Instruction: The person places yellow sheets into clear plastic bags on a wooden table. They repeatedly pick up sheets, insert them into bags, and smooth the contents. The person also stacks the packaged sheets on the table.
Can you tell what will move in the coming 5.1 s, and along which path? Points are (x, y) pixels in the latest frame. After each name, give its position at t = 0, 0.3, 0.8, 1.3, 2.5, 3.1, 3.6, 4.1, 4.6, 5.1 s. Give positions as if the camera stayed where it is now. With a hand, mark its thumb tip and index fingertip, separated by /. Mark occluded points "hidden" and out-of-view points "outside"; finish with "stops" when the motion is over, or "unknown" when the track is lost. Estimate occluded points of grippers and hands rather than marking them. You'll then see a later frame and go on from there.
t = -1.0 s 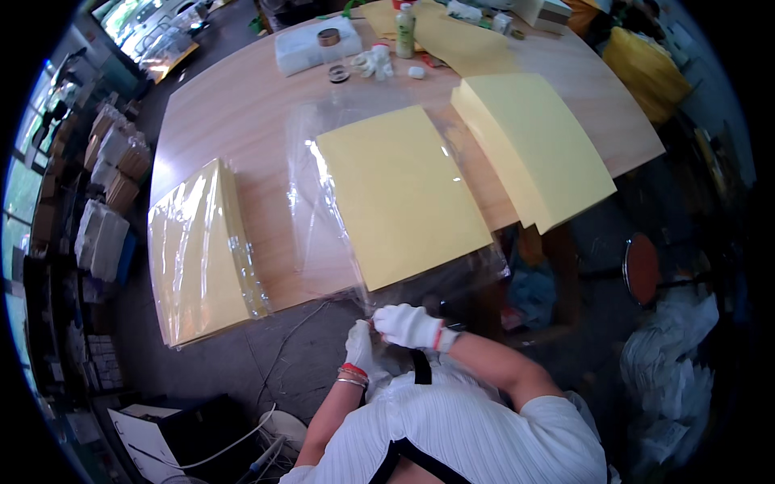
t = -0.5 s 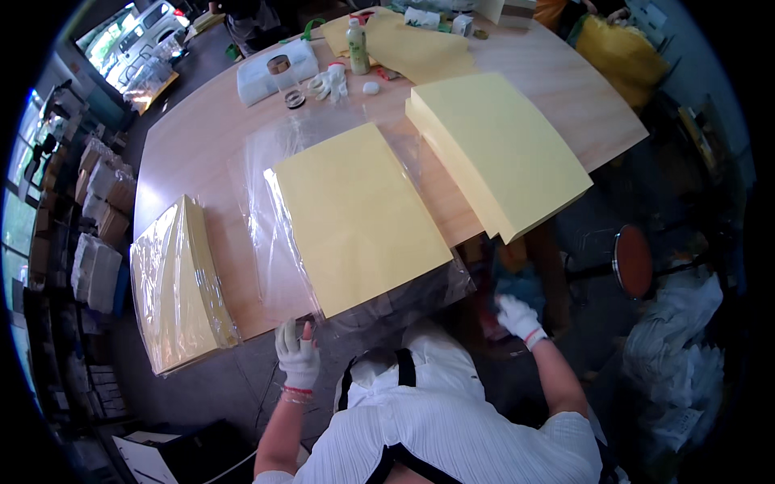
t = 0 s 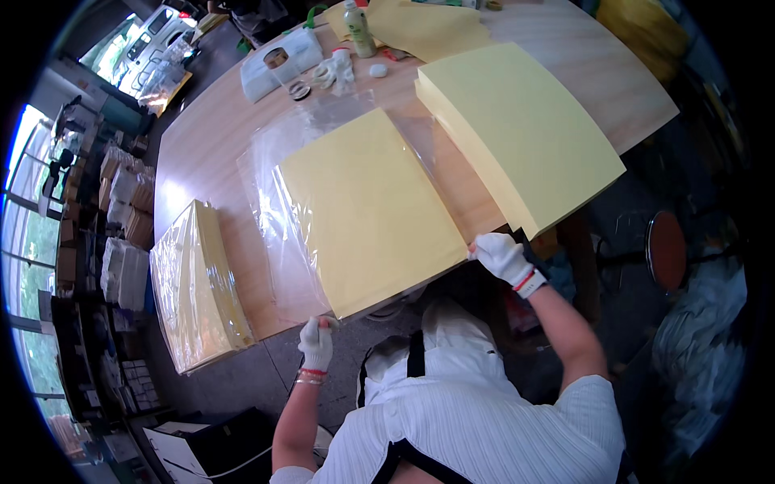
yellow sheets in clear plastic bag: (367, 211) (368, 208) (364, 204) (323, 212) (194, 287) stops
batch of loose yellow sheets: (527, 131) (527, 131) (527, 131) (527, 131) (527, 131) (527, 128) (530, 125) (525, 105) (516, 132) (503, 192)
left hand: (328, 319)/(328, 323) (325, 306)/(323, 305) (340, 293)/(331, 300) (273, 271)/(260, 262) (177, 328)/(158, 322) (348, 247)/(334, 225) (392, 267)/(398, 248) (475, 278)/(484, 268) (474, 207)/(502, 209) (432, 256)/(434, 245)
right hand: (471, 251)/(476, 253) (467, 232)/(476, 233) (446, 225)/(459, 232) (397, 227)/(402, 226) (344, 214)/(352, 191) (544, 239)/(548, 224) (581, 236)/(582, 214) (616, 170)/(617, 158) (543, 242)/(548, 226) (572, 271)/(574, 258)

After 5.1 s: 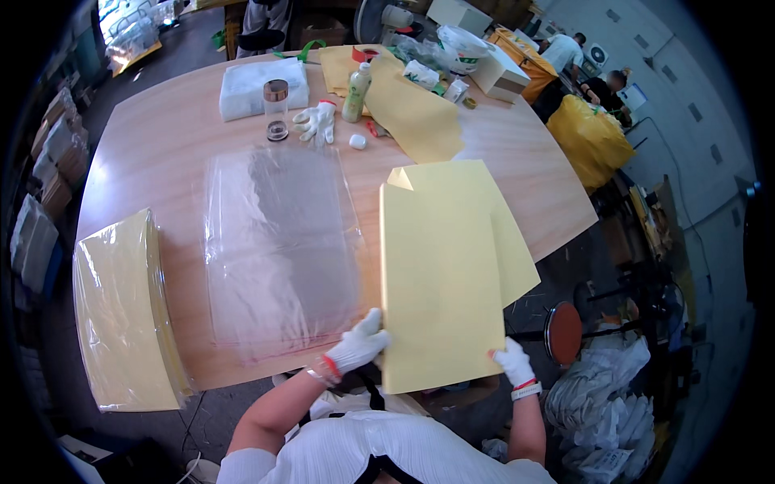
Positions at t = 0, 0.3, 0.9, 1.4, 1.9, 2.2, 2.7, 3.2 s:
batch of loose yellow sheets: (442, 284) (341, 312) (305, 313) stops
left hand: (385, 336)/(385, 325) (283, 375)/(288, 349) (268, 401)/(260, 375) (265, 403)/(251, 380) (262, 402)/(248, 383) stops
right hand: (489, 351)/(490, 340) (407, 366)/(422, 337) (477, 322)/(489, 316) (485, 325)/(490, 317) (491, 327)/(493, 316) (489, 328)/(492, 314) (489, 325)/(489, 315) (482, 327)/(487, 317)

